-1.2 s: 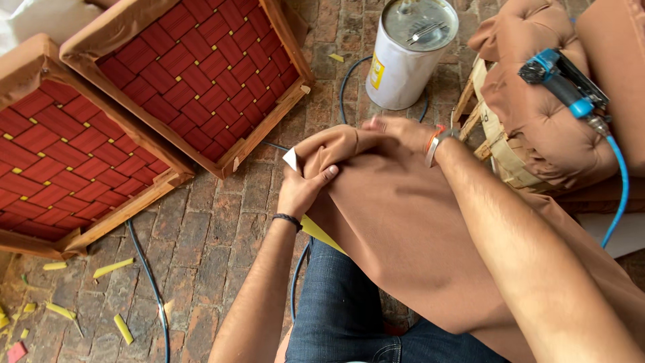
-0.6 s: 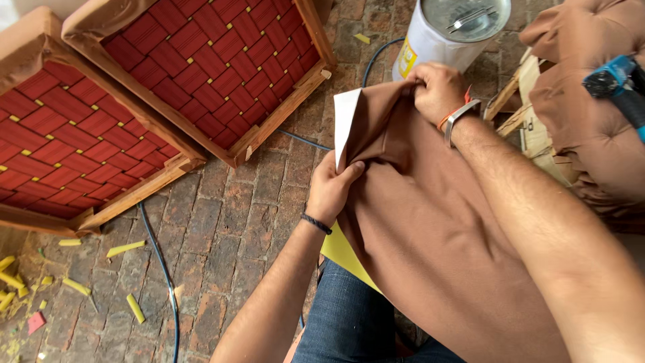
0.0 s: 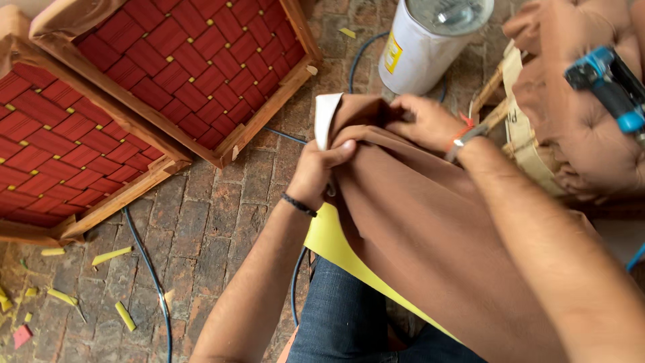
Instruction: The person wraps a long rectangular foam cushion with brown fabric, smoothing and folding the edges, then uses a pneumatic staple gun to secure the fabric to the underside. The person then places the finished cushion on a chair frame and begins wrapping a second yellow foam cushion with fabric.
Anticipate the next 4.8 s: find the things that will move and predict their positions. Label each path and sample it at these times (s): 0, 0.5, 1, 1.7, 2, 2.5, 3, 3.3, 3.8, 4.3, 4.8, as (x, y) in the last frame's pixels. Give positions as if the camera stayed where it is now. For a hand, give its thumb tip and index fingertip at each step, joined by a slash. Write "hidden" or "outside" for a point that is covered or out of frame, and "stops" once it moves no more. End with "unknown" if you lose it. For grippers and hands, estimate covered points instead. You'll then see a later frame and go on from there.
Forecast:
brown upholstery fabric: (453, 237) (451, 270) (465, 287) (451, 275) (460, 281) (431, 259) (446, 272) (439, 268) (455, 253) (443, 249) (442, 257)
long yellow foam cushion: (333, 242) (337, 266) (337, 266) (337, 266) (337, 266) (337, 266) (337, 266) (337, 266) (337, 266) (337, 266) (346, 252)
left hand: (352, 147)/(356, 136) (293, 167)/(257, 136) (374, 191)/(354, 178) (354, 166)/(343, 149) (361, 156)/(348, 139) (368, 160)/(354, 138) (366, 168)/(371, 172) (367, 162)/(374, 166) (373, 137)/(365, 124) (305, 182)/(308, 191) (315, 155)/(328, 149)
right hand: (403, 124)/(403, 109) (501, 217)/(497, 212) (505, 206)/(501, 190) (576, 237)/(585, 225) (492, 203)/(490, 191) (406, 159)/(405, 155) (417, 152)/(419, 144) (402, 152)/(404, 155) (393, 146)/(383, 127) (352, 161)/(336, 153) (344, 159)/(339, 149)

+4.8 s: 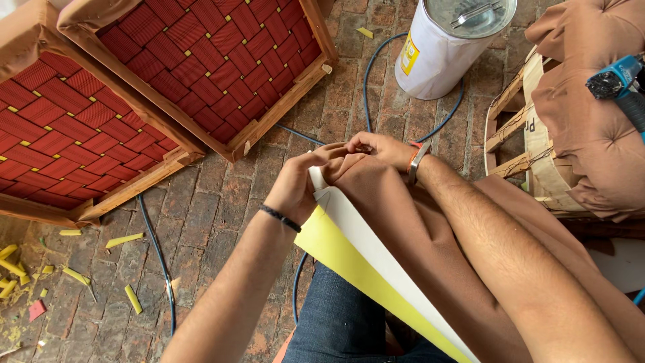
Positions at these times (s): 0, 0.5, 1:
brown upholstery fabric: (448, 272) (460, 264) (451, 251)
long yellow foam cushion: (348, 260) (364, 266) (356, 261)
left hand: (324, 158)/(338, 153) (374, 163)/(371, 128) (337, 142)/(335, 139)
right hand: (355, 163)/(350, 152) (376, 134)/(381, 126) (372, 138)/(363, 130)

